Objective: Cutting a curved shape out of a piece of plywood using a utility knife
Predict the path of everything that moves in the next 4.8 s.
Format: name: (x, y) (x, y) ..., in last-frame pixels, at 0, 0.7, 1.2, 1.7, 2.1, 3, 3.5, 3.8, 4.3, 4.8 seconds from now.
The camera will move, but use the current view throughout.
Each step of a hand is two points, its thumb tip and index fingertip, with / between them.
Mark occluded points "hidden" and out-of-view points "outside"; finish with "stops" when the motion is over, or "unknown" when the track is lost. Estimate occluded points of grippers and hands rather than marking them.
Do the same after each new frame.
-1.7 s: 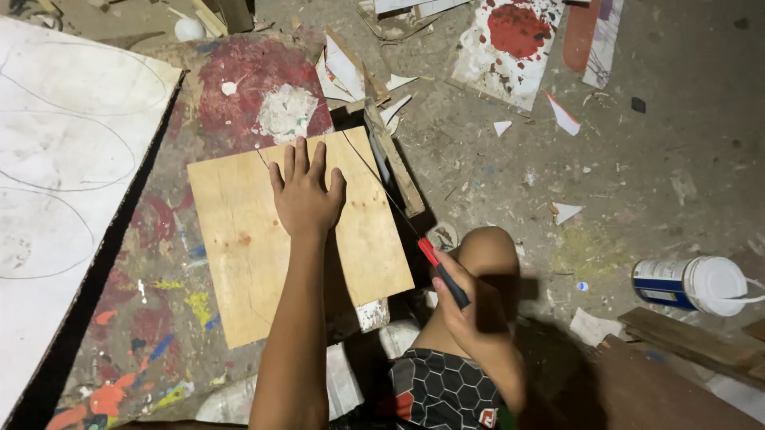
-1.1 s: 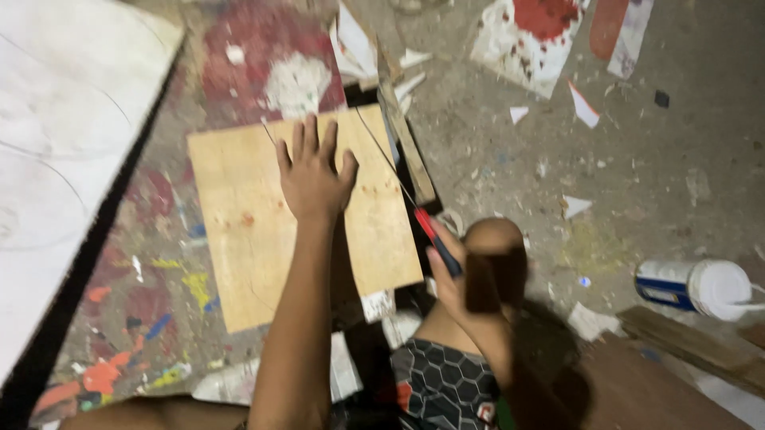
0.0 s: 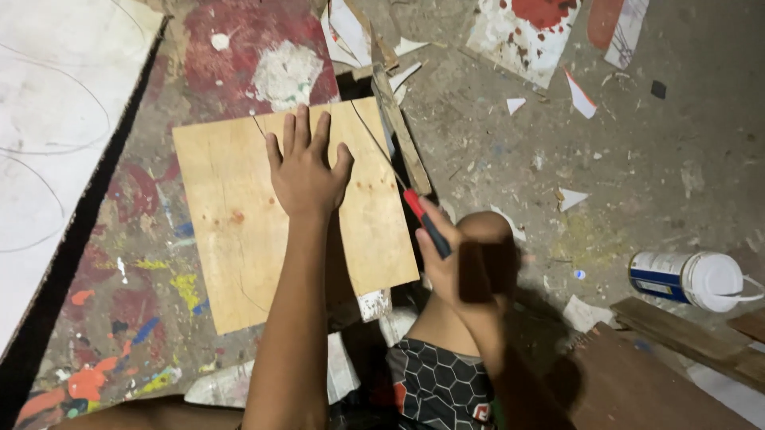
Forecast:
red and black handled saw knife: (415, 204) (404, 195) (421, 215) (410, 198) (415, 208) (402, 178) (405, 180) (417, 190) (398, 168) (394, 171)
left hand: (345, 146)/(327, 113) (345, 147)/(327, 114) (339, 146)/(322, 113) (342, 145)/(327, 112) (344, 145)/(325, 114) (343, 146)/(326, 113) (344, 146)/(325, 113) (349, 146)/(333, 113) (343, 209)/(339, 215) outside
right hand: (424, 234)/(423, 197) (402, 223)/(402, 185) (424, 247)/(452, 270) (416, 223)/(414, 192) (421, 235)/(420, 203) (433, 236)/(431, 206) (410, 215)/(406, 181) (420, 214)/(415, 183) (404, 197)/(401, 158) (398, 195)/(395, 159)

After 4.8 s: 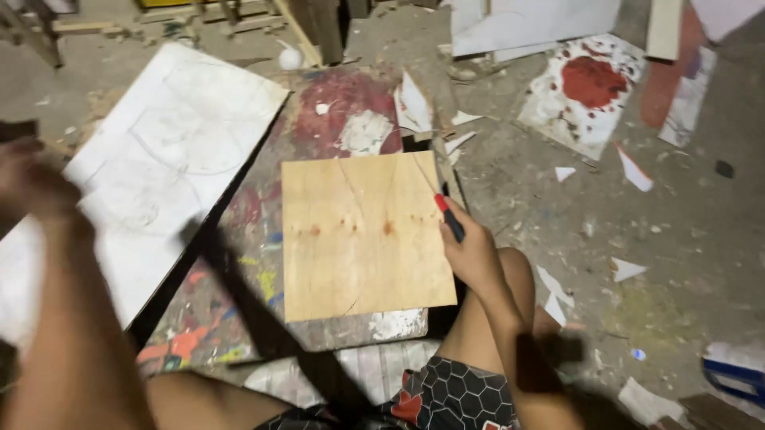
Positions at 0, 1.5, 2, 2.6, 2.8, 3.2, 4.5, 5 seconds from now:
red and black handled saw knife: (442, 205) (450, 232) (450, 223) (444, 209) (445, 220) (437, 199) (463, 219) (455, 229)
left hand: (24, 148)/(39, 138) (391, 190)/(389, 197) (397, 155)/(391, 153) (398, 158)/(392, 156) (398, 158)/(389, 157) (396, 156)/(389, 155) (398, 158)/(391, 153) (414, 216)/(400, 183)
right hand: (444, 226)/(444, 197) (452, 256)/(454, 228) (453, 247)/(455, 222) (448, 227)/(449, 204) (447, 245)/(445, 227) (442, 218)/(441, 198) (474, 224)/(467, 199) (460, 262)/(457, 223)

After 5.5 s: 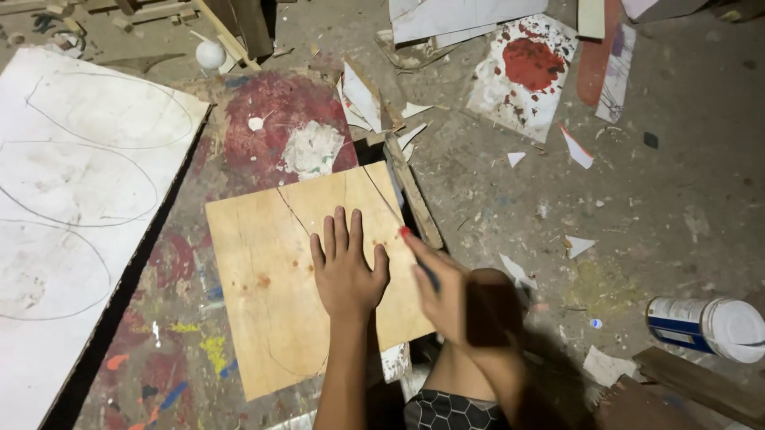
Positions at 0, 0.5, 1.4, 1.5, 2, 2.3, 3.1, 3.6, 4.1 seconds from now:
red and black handled saw knife: (410, 240) (406, 233) (409, 230) (410, 235) (404, 224) (451, 299) (416, 241) (425, 258) (422, 258)
square plywood piece: (320, 276) (324, 270) (321, 272) (323, 273) (325, 275) (324, 273) (322, 273) (327, 270) (336, 272)
left hand: (381, 248)/(356, 212) (383, 250)/(360, 210) (382, 249)/(359, 212) (382, 250)/(359, 213) (382, 250)/(359, 212) (381, 246)/(362, 212) (382, 250)/(358, 213) (385, 258)/(369, 227) (109, 279)/(117, 309)
right hand: (419, 267)/(403, 233) (418, 261)/(402, 226) (420, 274)/(410, 242) (417, 259)/(407, 229) (413, 251)/(402, 221) (464, 335)/(463, 307) (419, 262)/(410, 234) (432, 294)/(427, 256) (425, 297)/(426, 262)

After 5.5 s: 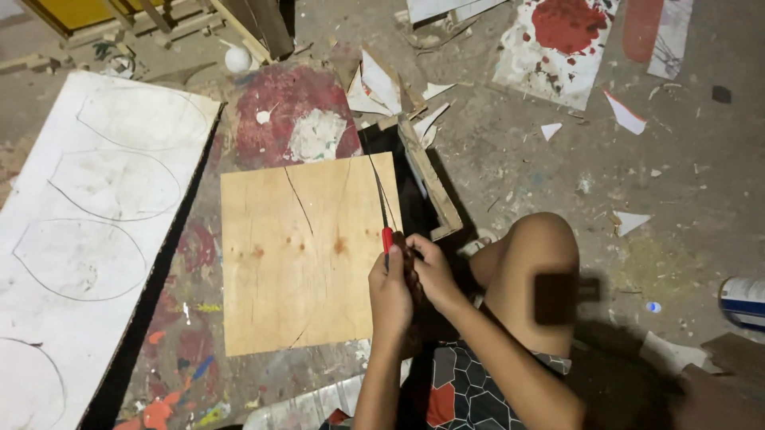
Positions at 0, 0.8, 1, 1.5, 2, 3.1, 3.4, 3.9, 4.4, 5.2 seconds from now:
red and black handled saw knife: (387, 236) (395, 235) (399, 241) (402, 247) (406, 239) (391, 228) (393, 224) (389, 217) (405, 240) (420, 258)
left hand: (392, 248)/(405, 265) (403, 244)/(422, 265) (408, 250)/(428, 250) (411, 254)/(427, 251) (422, 258)/(432, 257) (347, 173)/(348, 182) (344, 157)/(340, 161) (343, 159)/(339, 161) (341, 157)/(337, 161) (349, 162)/(343, 161)
right hand: (406, 256)/(400, 256) (373, 245)/(400, 252) (372, 239)/(385, 239) (379, 262)/(373, 247) (403, 260)/(393, 256) (392, 256)/(394, 230) (396, 246)/(393, 215) (393, 240)/(390, 207) (411, 258)/(407, 228) (412, 242)/(404, 214)

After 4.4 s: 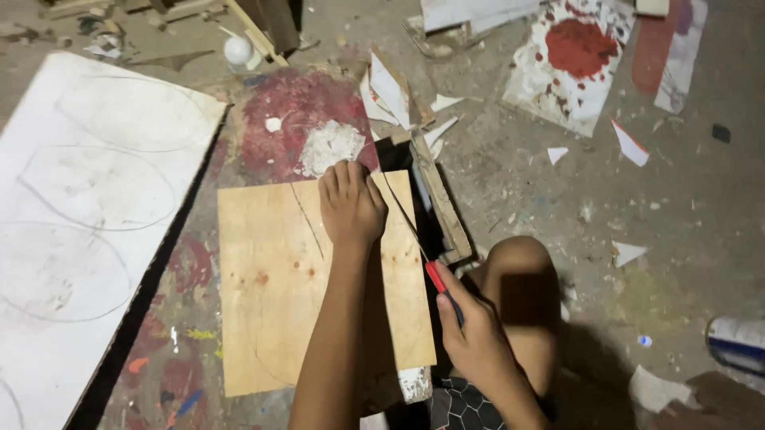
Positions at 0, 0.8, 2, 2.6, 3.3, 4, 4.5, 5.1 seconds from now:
red and black handled saw knife: (435, 276) (450, 297) (430, 253) (471, 308) (437, 266) (442, 276) (418, 245) (420, 241)
left hand: (367, 178)/(362, 181) (372, 181)/(365, 178) (370, 178)/(363, 178) (374, 182)/(365, 177) (375, 179)/(364, 170) (374, 174)/(365, 167) (372, 180)/(366, 175) (344, 233)/(353, 230)
right hand: (442, 298)/(437, 263) (442, 279)/(434, 246) (434, 266)/(428, 236) (488, 343)/(488, 342) (437, 285)/(437, 262) (455, 294)/(448, 259) (422, 260)/(417, 229) (439, 250)/(422, 228)

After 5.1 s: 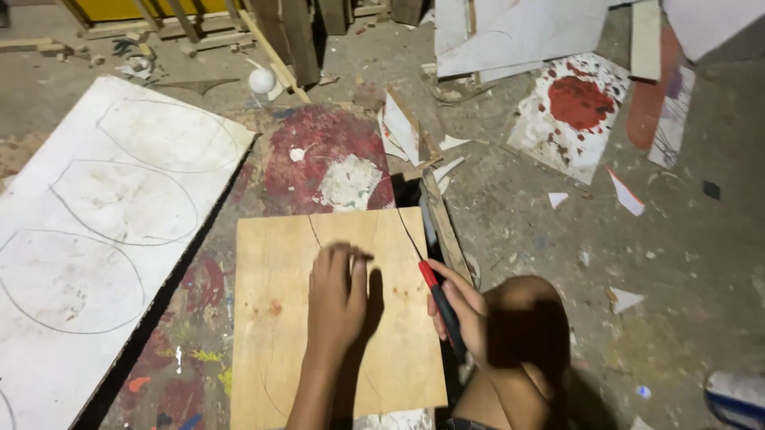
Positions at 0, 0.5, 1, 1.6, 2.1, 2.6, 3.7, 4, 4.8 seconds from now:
red and black handled saw knife: (428, 275) (429, 271) (463, 351) (436, 278) (432, 279) (430, 283) (496, 378) (497, 373) (493, 383)
left hand: (359, 262)/(367, 260) (399, 247)/(384, 212) (400, 249)/(387, 215) (390, 244)/(375, 211) (380, 230)/(364, 203) stops
right hand: (446, 285)/(430, 262) (432, 298)/(435, 264) (459, 389)/(474, 362) (445, 309)/(441, 277) (439, 303)/(438, 272) (442, 312)/(435, 279) (518, 425)/(511, 378) (516, 417)/(509, 374) outside/(499, 382)

